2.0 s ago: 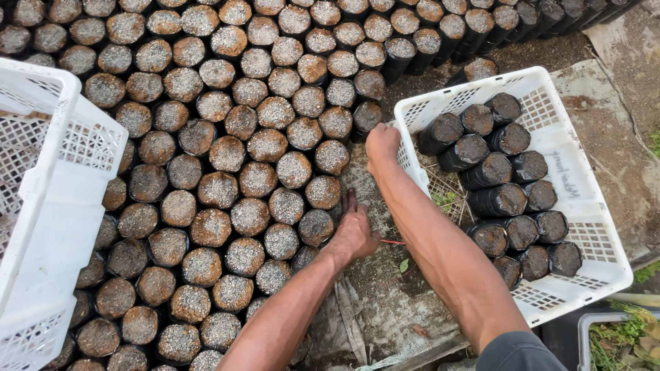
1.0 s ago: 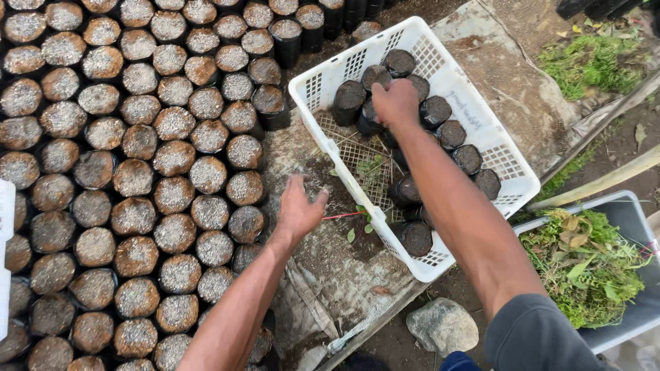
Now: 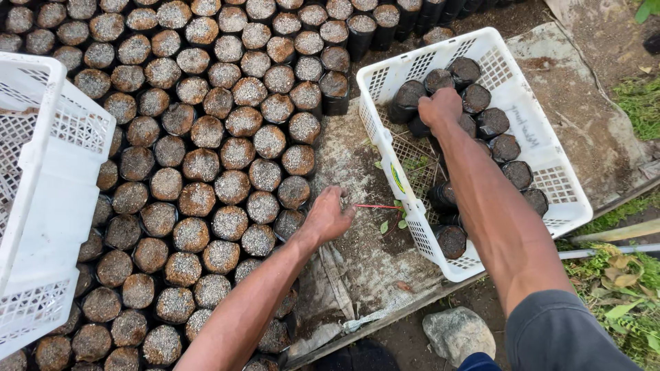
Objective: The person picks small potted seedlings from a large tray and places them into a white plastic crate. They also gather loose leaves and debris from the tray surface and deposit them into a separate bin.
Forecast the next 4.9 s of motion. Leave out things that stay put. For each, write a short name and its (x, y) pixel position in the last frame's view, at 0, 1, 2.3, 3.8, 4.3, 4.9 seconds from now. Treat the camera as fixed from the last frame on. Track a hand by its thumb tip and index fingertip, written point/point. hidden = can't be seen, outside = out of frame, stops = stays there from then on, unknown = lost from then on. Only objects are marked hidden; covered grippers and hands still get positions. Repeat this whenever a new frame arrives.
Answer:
pair of black soil bags: (412, 109) (348, 170) (333, 134) (335, 127) stops
pair of black soil bags: (445, 204) (445, 204) (445, 204) (462, 204) (445, 189) (324, 190)
left hand: (353, 210)/(343, 194) (367, 233)/(357, 202) (356, 182)/(344, 174) (358, 239)/(348, 247) (356, 272)/(348, 271) (351, 252)/(333, 223)
right hand: (421, 96)/(432, 101) (357, 168)/(357, 159) (334, 150)/(339, 154) (473, 206)/(474, 201) (460, 194)/(470, 182) (322, 195)/(324, 186)

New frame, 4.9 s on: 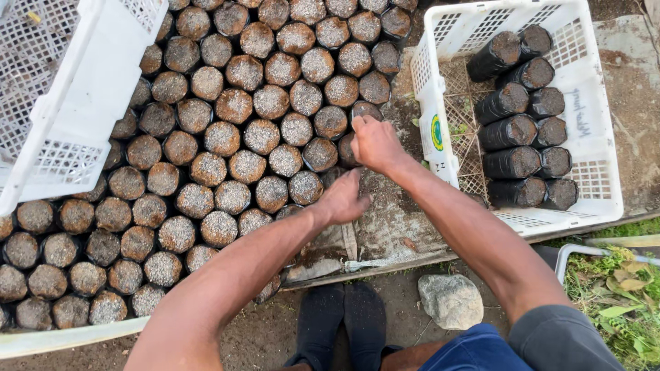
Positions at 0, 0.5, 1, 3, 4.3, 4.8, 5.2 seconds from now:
black soil bag: (473, 210) (473, 210) (473, 210) hidden (379, 220) stops
black soil bag: (511, 132) (511, 132) (511, 132) hidden (402, 194) stops
left hand: (368, 200)/(357, 169) (362, 189)/(359, 175) (390, 219)/(388, 192) (337, 195)/(342, 192) (367, 217)/(358, 209) (375, 189)/(358, 192) (366, 193)/(349, 199)
right hand: (354, 136)/(359, 128) (367, 138)/(355, 143) (475, 179)/(481, 178) unknown

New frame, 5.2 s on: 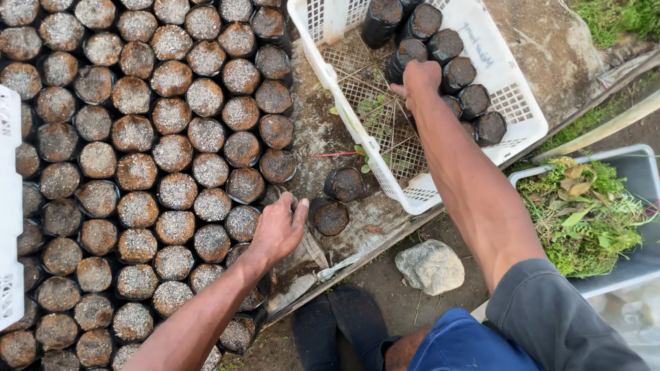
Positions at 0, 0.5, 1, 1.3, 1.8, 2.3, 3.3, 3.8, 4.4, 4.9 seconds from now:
black soil bag: (407, 59) (411, 81) (321, 230) (303, 266) (275, 268) (291, 279) (289, 296) (283, 305) (278, 305) (284, 303)
left hand: (305, 201)/(294, 211) (336, 180)/(306, 142) (339, 255)/(326, 187) (316, 284)/(292, 202) (315, 288)/(279, 227) (282, 298)/(273, 243) (265, 277)/(263, 275) (262, 282)/(263, 273) stops
right hand: (410, 56)/(416, 60) (440, 83)/(435, 100) (346, 209)/(353, 209) (307, 244)/(305, 234) (289, 238)/(298, 236) (314, 258)/(308, 258) (300, 291)/(296, 265) (300, 321)/(276, 280) (298, 321)/(275, 281) (310, 299)/(282, 276)

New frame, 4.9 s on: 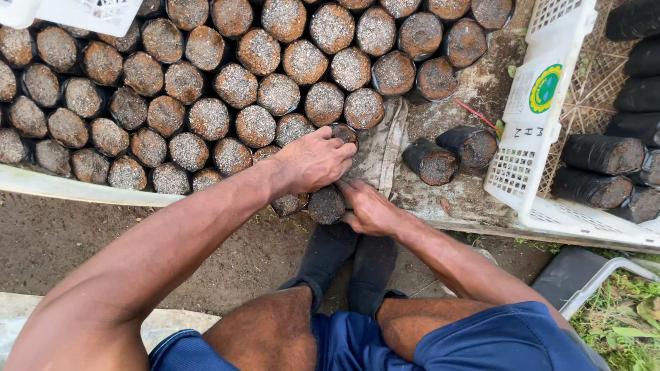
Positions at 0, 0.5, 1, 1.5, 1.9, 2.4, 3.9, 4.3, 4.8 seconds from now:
black soil bag: (431, 163) (431, 163) (431, 163) (401, 169) (357, 176) stops
black soil bag: (469, 146) (469, 146) (469, 146) (469, 146) (469, 146) (469, 145) (376, 148) stops
black soil bag: (606, 155) (606, 155) (606, 155) (606, 155) (606, 155) (606, 155) (603, 150) (600, 146) (541, 109)
left hand: (332, 171)/(338, 165) (325, 212)/(318, 179) (327, 213)/(315, 176) (372, 136)/(368, 121) (349, 187)/(371, 154) (352, 181)/(368, 145) (377, 124)/(373, 125) (372, 129)/(380, 126) (374, 118)/(379, 120)
right hand: (348, 217)/(338, 181) (339, 215)/(351, 205) (380, 189)/(375, 198) (416, 181)/(407, 195) (364, 179)/(366, 194) (480, 155)/(459, 163) (611, 155)/(597, 157) (608, 152)/(599, 158) (559, 153)/(540, 153)

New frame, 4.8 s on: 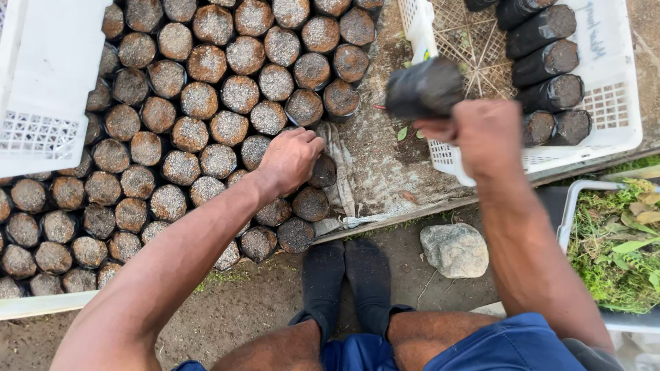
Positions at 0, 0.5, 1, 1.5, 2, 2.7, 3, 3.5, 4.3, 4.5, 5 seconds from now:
white plastic crate with handwriting: (521, 72) (521, 72) (521, 72) (521, 72) (521, 72) (521, 72) (521, 72) (521, 72) (538, 58) (553, 55) (555, 55)
black soil bag: (425, 89) (337, 133) (344, 140) (344, 133) (341, 138) (340, 134) hidden hidden hidden hidden hidden
left hand: (310, 149)/(315, 149) (311, 155)/(327, 131) (316, 156)/(319, 118) (314, 161)/(316, 117) (313, 162)/(317, 116) (334, 169)/(330, 129) (345, 154)/(342, 117) (416, 142)/(396, 117) (462, 99)/(459, 44) (468, 94)/(467, 38) (472, 70)/(458, 53)
right hand: (457, 116)/(441, 122) (348, 145)/(351, 162) (363, 144)/(364, 161) (366, 146)/(369, 159) (362, 129)/(357, 127) (337, 140)/(349, 145) (374, 157)/(376, 165) (564, 141)/(564, 153) (625, 129)/(641, 129) (628, 142)/(645, 145) (613, 134)/(621, 131)

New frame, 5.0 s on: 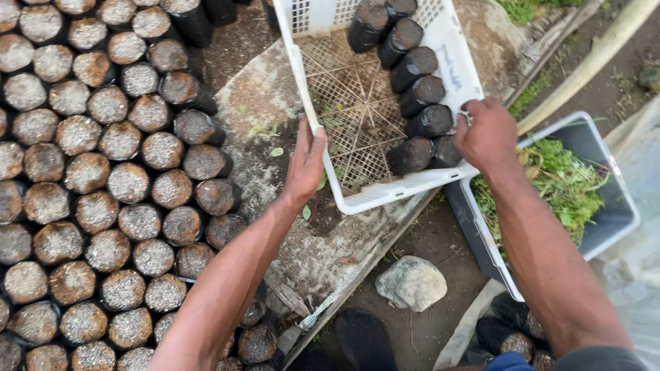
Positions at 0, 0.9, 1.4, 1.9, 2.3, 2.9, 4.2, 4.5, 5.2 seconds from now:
white plastic crate with handwriting: (376, 93) (383, 76) stops
pair of black soil bags: (428, 154) (420, 146) (425, 128) (260, 99) (255, 105) (266, 113) (242, 71) (211, 55) (209, 55)
left hand: (322, 137)/(306, 121) (299, 156)/(282, 147) (284, 165)/(260, 155) (291, 175)/(249, 144) (307, 178)/(251, 141) (308, 182)/(258, 144) stops
right hand: (461, 121)/(465, 115) (435, 137)/(446, 134) (432, 118)/(453, 114) (276, 90)/(275, 83) (258, 98)/(256, 95) (201, 10)/(211, 19) (244, 67)/(242, 63) (211, 54)/(210, 52) (227, 33)/(233, 55)

